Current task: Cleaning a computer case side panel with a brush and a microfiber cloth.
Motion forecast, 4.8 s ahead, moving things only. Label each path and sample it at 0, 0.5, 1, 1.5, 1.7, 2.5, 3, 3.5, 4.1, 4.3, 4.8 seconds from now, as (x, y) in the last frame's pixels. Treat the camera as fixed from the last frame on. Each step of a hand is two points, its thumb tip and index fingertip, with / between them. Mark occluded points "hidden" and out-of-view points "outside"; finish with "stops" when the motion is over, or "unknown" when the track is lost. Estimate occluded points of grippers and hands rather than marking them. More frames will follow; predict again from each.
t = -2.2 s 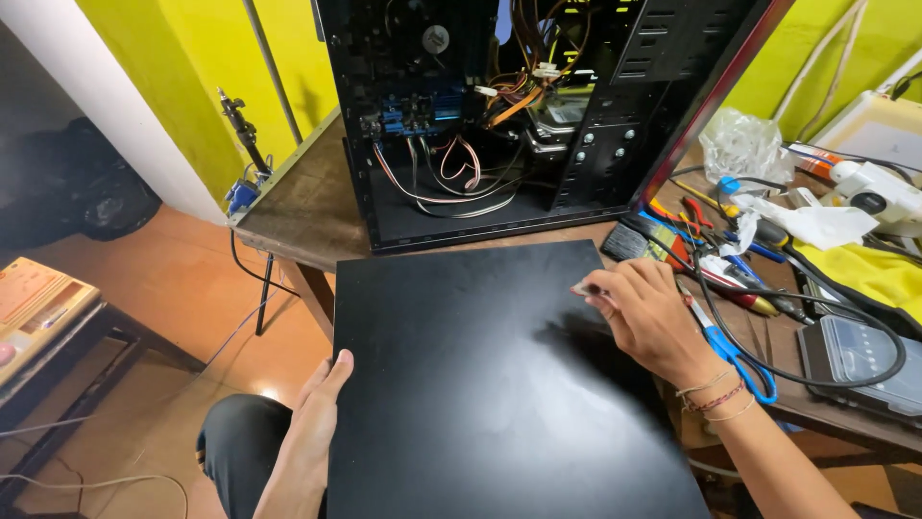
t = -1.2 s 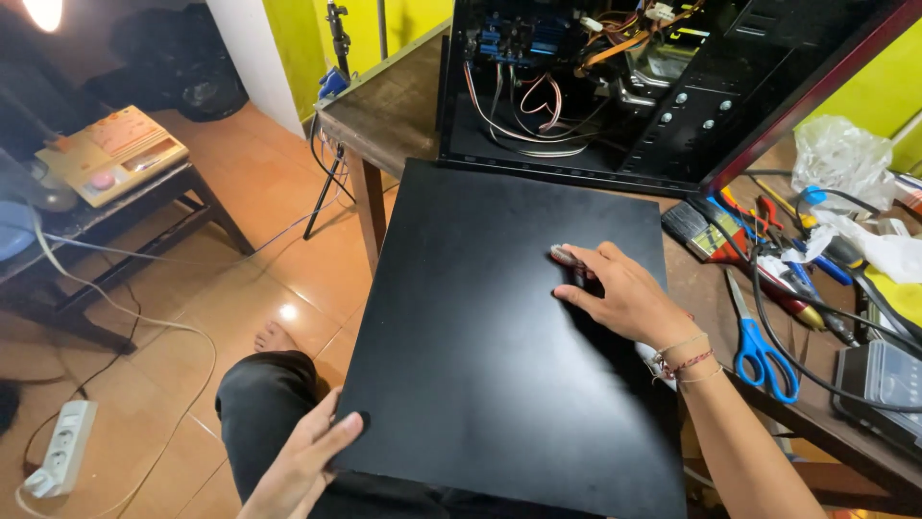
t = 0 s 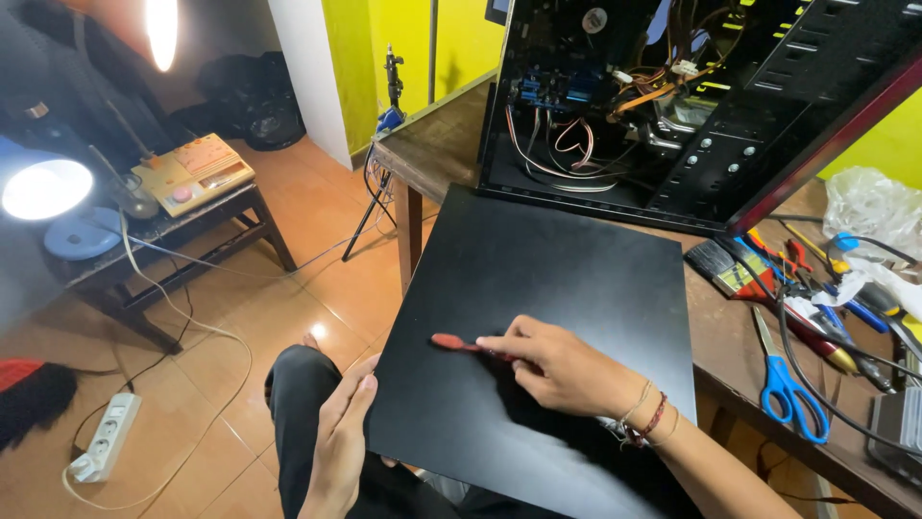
black computer case side panel: (545, 340) (546, 338) (542, 345) (545, 352) (544, 353) (542, 349) (561, 355) (554, 346) stops
red toothbrush: (483, 349) (440, 351) (415, 402) (403, 381) (413, 436) (480, 461) (460, 458) (548, 410) (563, 338) (515, 383) (548, 311)
left hand: (367, 378)/(388, 357) (351, 366)/(391, 354) (325, 362)/(389, 348) (310, 365)/(397, 355) (308, 367)/(393, 359) (347, 359)/(401, 361) (399, 369)/(399, 396) (388, 363)/(381, 396) (386, 353)/(387, 383) (397, 340)/(399, 372) (411, 319)/(404, 349)
right hand: (524, 361)/(483, 344) (488, 357)/(444, 342) (478, 406)/(419, 399) (459, 388)/(403, 382) (473, 436)/(417, 433) (537, 465)/(479, 460) (517, 459)/(461, 451) (593, 440)/(547, 397) (588, 369)/(561, 331) (557, 401)/(520, 370) (576, 330)/(548, 305)

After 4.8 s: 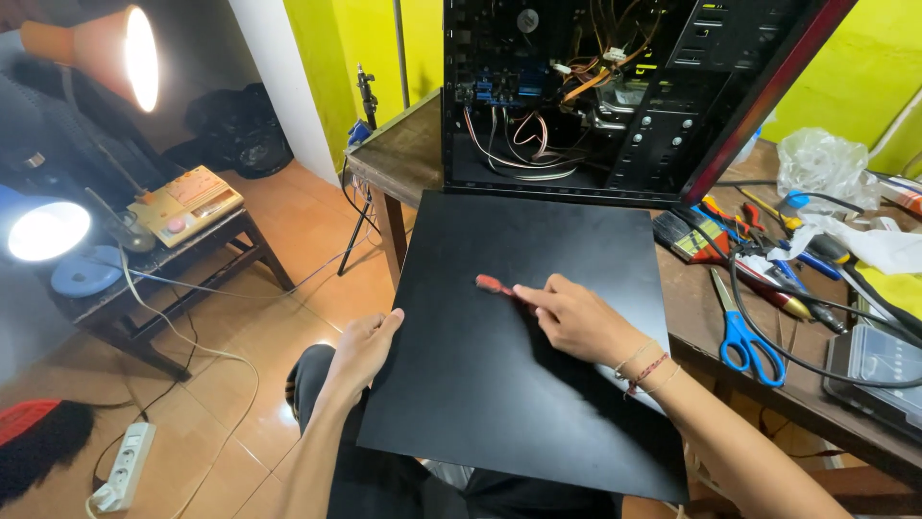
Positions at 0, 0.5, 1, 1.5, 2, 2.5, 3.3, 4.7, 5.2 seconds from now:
black computer case side panel: (529, 326) (530, 329) (528, 330) (533, 328) (537, 328) (547, 342) (549, 347) (525, 348) (532, 340)
red toothbrush: (516, 294) (479, 267) (427, 278) (442, 295) (457, 286) (467, 281) (477, 234) (473, 314) (490, 324)
left hand: (393, 316)/(389, 344) (399, 294)/(410, 314) (398, 290)/(412, 312) (404, 290)/(410, 314) (405, 293)/(412, 317) (413, 306)/(424, 319) (416, 297)/(418, 326) (402, 285)/(411, 308) (408, 285)/(420, 302)
right hand: (542, 308)/(516, 289) (505, 279)/(482, 261) (442, 295)/(437, 281) (459, 327)/(453, 298) (471, 317)/(466, 286) (481, 306)/(475, 287) (478, 258)/(474, 239) (495, 335)/(478, 313) (513, 364)/(499, 324)

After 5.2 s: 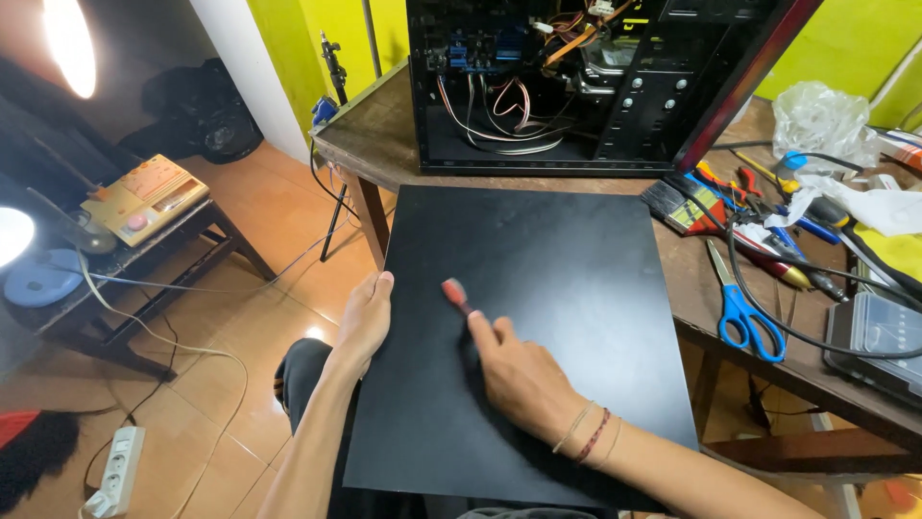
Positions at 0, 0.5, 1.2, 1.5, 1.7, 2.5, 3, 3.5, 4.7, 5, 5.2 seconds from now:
red toothbrush: (473, 316) (491, 279) (435, 342) (556, 249) (561, 244) (566, 240) (535, 254) (524, 233) (444, 230) (522, 226) (606, 226)
left hand: (382, 278)/(397, 295) (385, 273)/(398, 283) (390, 276)/(400, 295) (392, 277)/(391, 293) (418, 282)/(385, 286) (460, 259)/(405, 255) (462, 255)/(435, 222) (463, 253)/(436, 218) (452, 261)/(404, 208) (466, 254)/(434, 218) (474, 249)/(435, 216)
right hand: (499, 357)/(483, 316) (504, 319)/(493, 288) (457, 347)/(448, 334) (568, 264)/(563, 250) (573, 263)/(569, 254) (579, 254)/(570, 243) (549, 275)/(533, 259) (533, 255)/(528, 239) (455, 240)/(448, 239) (535, 248)/(523, 233) (613, 249)/(602, 227)

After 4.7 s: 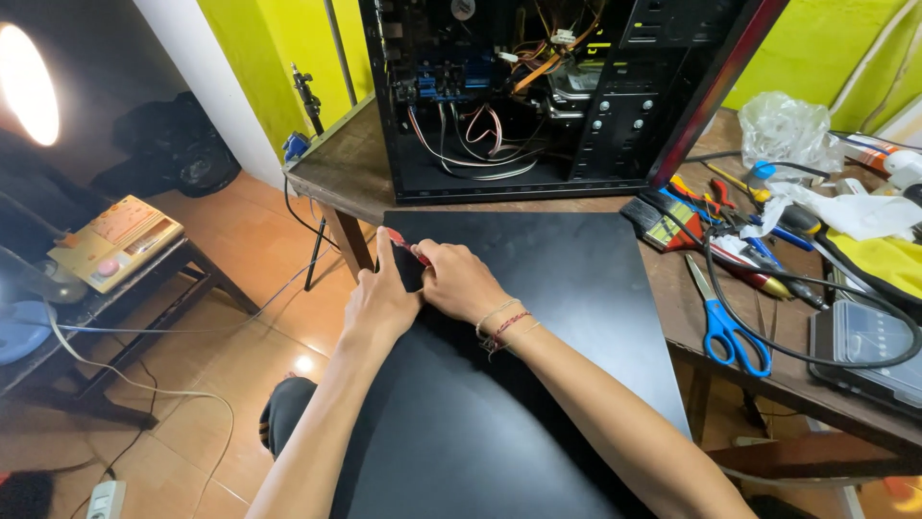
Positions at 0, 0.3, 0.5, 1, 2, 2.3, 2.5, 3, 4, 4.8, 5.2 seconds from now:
red toothbrush: (419, 257) (498, 246) (582, 241) (580, 237) (517, 315) (662, 290) (583, 292) (637, 247) (606, 235) (618, 231) (633, 232)
left hand: (431, 288)/(377, 237) (444, 279)/(410, 243) (451, 274)/(411, 242) (465, 256)/(413, 217) (462, 257)/(416, 226) (458, 254)/(412, 221) (460, 256)/(414, 224) (460, 257)/(413, 224) (380, 272)/(377, 257) (372, 301)/(370, 284) (382, 306)/(392, 304)
right hand: (431, 267)/(424, 266) (513, 269)/(500, 253) (591, 264)/(579, 242) (589, 259)/(585, 243) (550, 336)/(526, 310) (667, 318)/(656, 289) (604, 328)/(586, 293) (638, 268)/(633, 250) (590, 263)/(609, 235) (637, 260)/(621, 236) (635, 272)/(635, 247)

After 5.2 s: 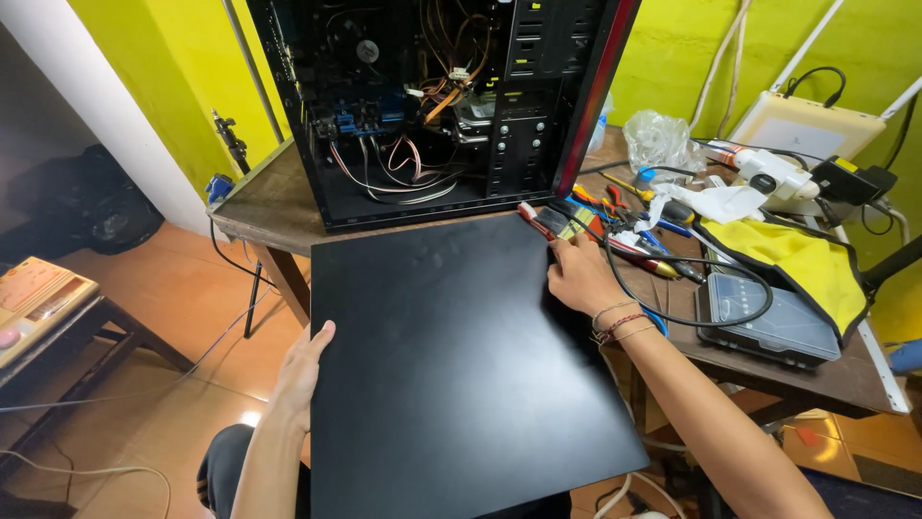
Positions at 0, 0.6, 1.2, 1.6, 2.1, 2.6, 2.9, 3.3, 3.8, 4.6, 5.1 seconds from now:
black computer case side panel: (449, 360) (429, 372) (434, 375) (443, 357) (539, 305) (634, 292) (642, 294) (653, 308) (654, 326) (489, 357) (491, 357)
yellow microfiber cloth: (792, 259) (792, 259) (792, 259) (792, 259) (792, 259) (808, 249) (798, 237) (815, 238) (716, 287) (510, 308) (469, 321)
left hand: (326, 326)/(336, 325) (301, 338)/(318, 316) (296, 340)/(317, 321) (307, 320)/(326, 304) (408, 248)/(422, 247) (526, 214)/(532, 217) (540, 217)/(538, 222) (550, 224)/(548, 226) (542, 228)/(547, 227) (338, 319)/(361, 301) (355, 332)/(366, 322)
right hand: (554, 268)/(553, 247) (552, 285)/(560, 278) (550, 263)/(559, 253) (585, 243)/(584, 222) (764, 248)/(752, 231) (787, 269)/(789, 260) (856, 227)/(855, 234) (888, 189)/(859, 200) (679, 262)/(665, 228) (439, 331)/(444, 253) (410, 326)/(409, 268)

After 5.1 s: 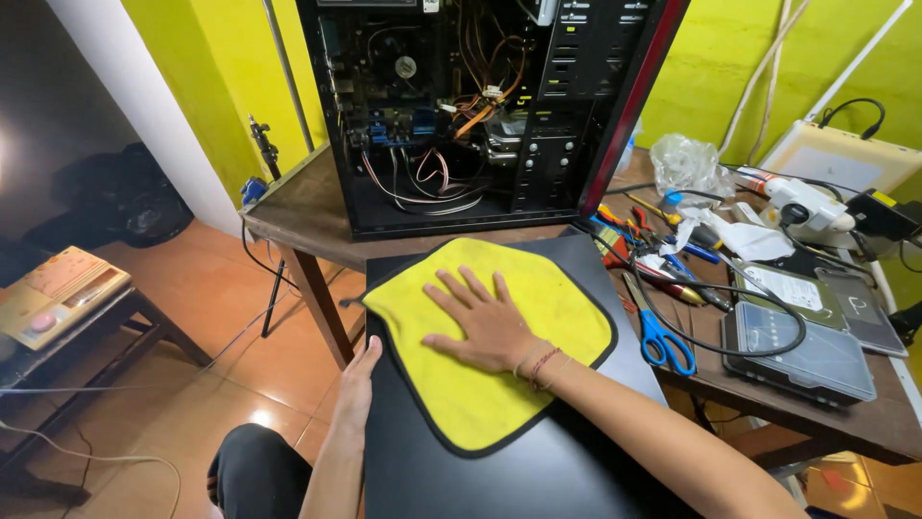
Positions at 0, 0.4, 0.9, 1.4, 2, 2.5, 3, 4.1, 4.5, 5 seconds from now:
black computer case side panel: (507, 378) (506, 374) (498, 375) (506, 388) (500, 391) (497, 385) stops
yellow microfiber cloth: (487, 339) (463, 350) (426, 311) (475, 341) (457, 358) (522, 324) (453, 396) (487, 322) (435, 370) (520, 311)
left hand: (373, 343)/(385, 334) (358, 331)/(374, 339) (335, 326)/(365, 342) (348, 330)/(372, 346) (353, 332)/(365, 352) (356, 319)/(367, 345) (348, 328)/(358, 350) (339, 329)/(351, 349) (337, 339)/(352, 351) (356, 345)/(367, 345)
right hand: (429, 341)/(431, 282) (407, 353)/(398, 303) (358, 304)/(357, 270) (415, 346)/(402, 307) (396, 361)/(385, 320) (464, 315)/(460, 281) (398, 400)/(372, 364) (436, 316)/(409, 296) (377, 383)/(347, 352) (465, 294)/(453, 265)

